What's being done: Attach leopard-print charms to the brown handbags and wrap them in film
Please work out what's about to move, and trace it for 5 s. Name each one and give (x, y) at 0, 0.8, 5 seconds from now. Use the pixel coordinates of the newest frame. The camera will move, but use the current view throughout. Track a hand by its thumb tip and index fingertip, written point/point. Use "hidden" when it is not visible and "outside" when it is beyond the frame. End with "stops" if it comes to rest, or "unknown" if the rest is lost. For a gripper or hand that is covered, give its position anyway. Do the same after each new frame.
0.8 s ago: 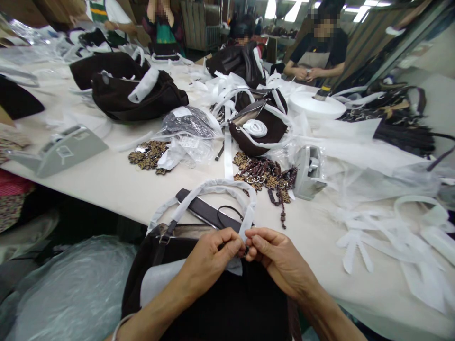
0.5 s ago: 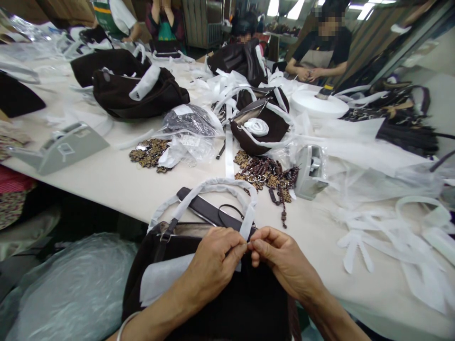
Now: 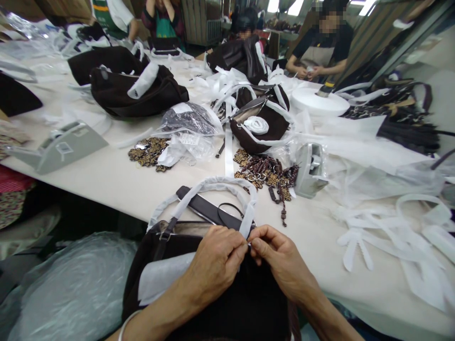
dark brown handbag with wrapped handles: (210, 282) (209, 283) (155, 54)
dark brown handbag with wrapped handles: (260, 128) (260, 128) (239, 208)
coiled strap wrapped in white film: (255, 124) (255, 124) (218, 205)
left hand: (246, 246)/(244, 257) (241, 244)/(241, 259) (180, 216)/(198, 209)
right hand: (251, 238)/(251, 243) (244, 241)/(246, 248) (266, 168)/(263, 166)

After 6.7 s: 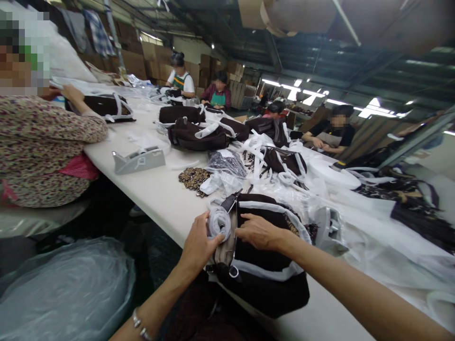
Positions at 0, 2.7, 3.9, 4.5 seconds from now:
dark brown handbag with wrapped handles: (262, 256) (238, 291) (241, 288) (245, 288)
left hand: (218, 233)/(210, 214) (240, 211)/(237, 211) (349, 283)/(341, 282) (301, 248)/(299, 254)
right hand: (245, 237)/(239, 240) (347, 282)/(344, 277) (346, 285)/(339, 286) (377, 291)/(371, 279)

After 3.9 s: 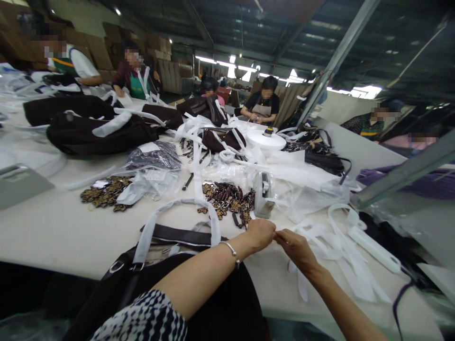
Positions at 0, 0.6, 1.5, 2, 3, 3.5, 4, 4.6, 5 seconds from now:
dark brown handbag with wrapped handles: (181, 294) (184, 292) (180, 291) (183, 291) (177, 299) (173, 304) (172, 304) (167, 317) (167, 317)
leopard-print charm with ring and cord: hidden hidden hidden (245, 217) (251, 227) (252, 232) (245, 231) (228, 259) (225, 263)
left hand: (275, 234)/(271, 235) (217, 229)/(215, 237) (210, 261)/(209, 266) (213, 260)/(210, 257) (217, 249)/(212, 245) (218, 248)/(213, 242) (218, 247)/(212, 244) (223, 247)/(229, 254) (221, 253)/(220, 261)
right hand: (274, 236)/(272, 238) (294, 229)/(291, 221) (251, 212)/(250, 210) (242, 209)/(242, 208) (239, 210)/(243, 206) (240, 214)/(243, 213) (249, 219)/(255, 226) (231, 242)/(231, 254) (228, 245)/(231, 258)

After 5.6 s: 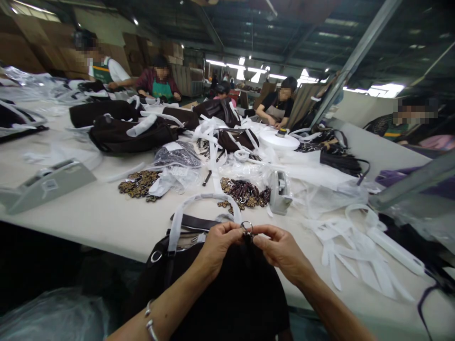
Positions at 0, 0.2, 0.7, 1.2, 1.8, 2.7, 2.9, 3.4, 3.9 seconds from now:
leopard-print charm with ring and cord: (247, 241) (249, 241) (257, 250) (233, 258) (243, 261) (263, 290) (257, 270) (252, 259) (252, 258)
left hand: (244, 231)/(243, 236) (247, 231)/(245, 236) (253, 235)/(250, 239) (250, 232)/(239, 229) (242, 232)/(244, 243) (238, 236)/(235, 237) (248, 238)/(239, 238) stops
right hand: (253, 236)/(250, 233) (254, 233)/(250, 233) (257, 241)/(259, 244) (244, 243)/(242, 239) (249, 239)/(254, 247) (257, 251)/(261, 265) (252, 242)/(257, 251) (252, 237)/(257, 245) (250, 236)/(255, 244)

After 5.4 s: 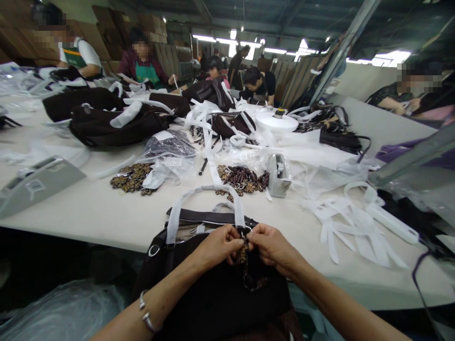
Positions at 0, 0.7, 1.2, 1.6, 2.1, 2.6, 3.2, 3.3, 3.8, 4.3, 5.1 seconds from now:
left hand: (244, 241)/(239, 240) (246, 248)/(246, 249) (259, 264)/(264, 270) (231, 231)/(232, 249) (226, 226)/(227, 245) (246, 243)/(241, 240) (239, 248)/(237, 238) (237, 246)/(236, 240) (240, 241)/(240, 239) (232, 241)/(237, 240) (232, 242)/(238, 238)
right hand: (246, 233)/(253, 236) (270, 221)/(273, 230) (265, 226)/(266, 236) (261, 249)/(259, 241) (274, 245)/(278, 251) (287, 212)/(289, 216) (255, 237)/(251, 240) (253, 238)/(250, 241) (249, 236)/(247, 242) stops

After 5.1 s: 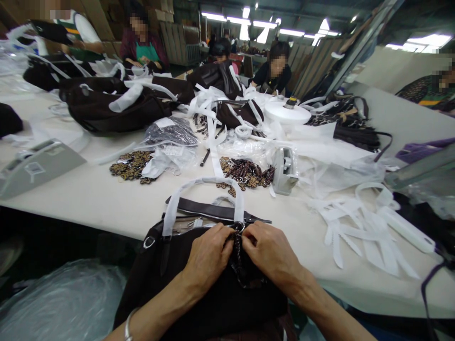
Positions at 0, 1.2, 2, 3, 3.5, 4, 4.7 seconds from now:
left hand: (230, 240)/(237, 236) (230, 237)/(237, 233) (237, 235)/(239, 233) (232, 231)/(236, 233) (231, 232)/(235, 238) (227, 235)/(235, 234) (237, 231)/(232, 240)
right hand: (247, 234)/(245, 241) (248, 234)/(246, 240) (248, 235)/(244, 234) (242, 228)/(239, 231) (245, 237)/(244, 244) (247, 238)/(244, 244) (247, 240)/(249, 248)

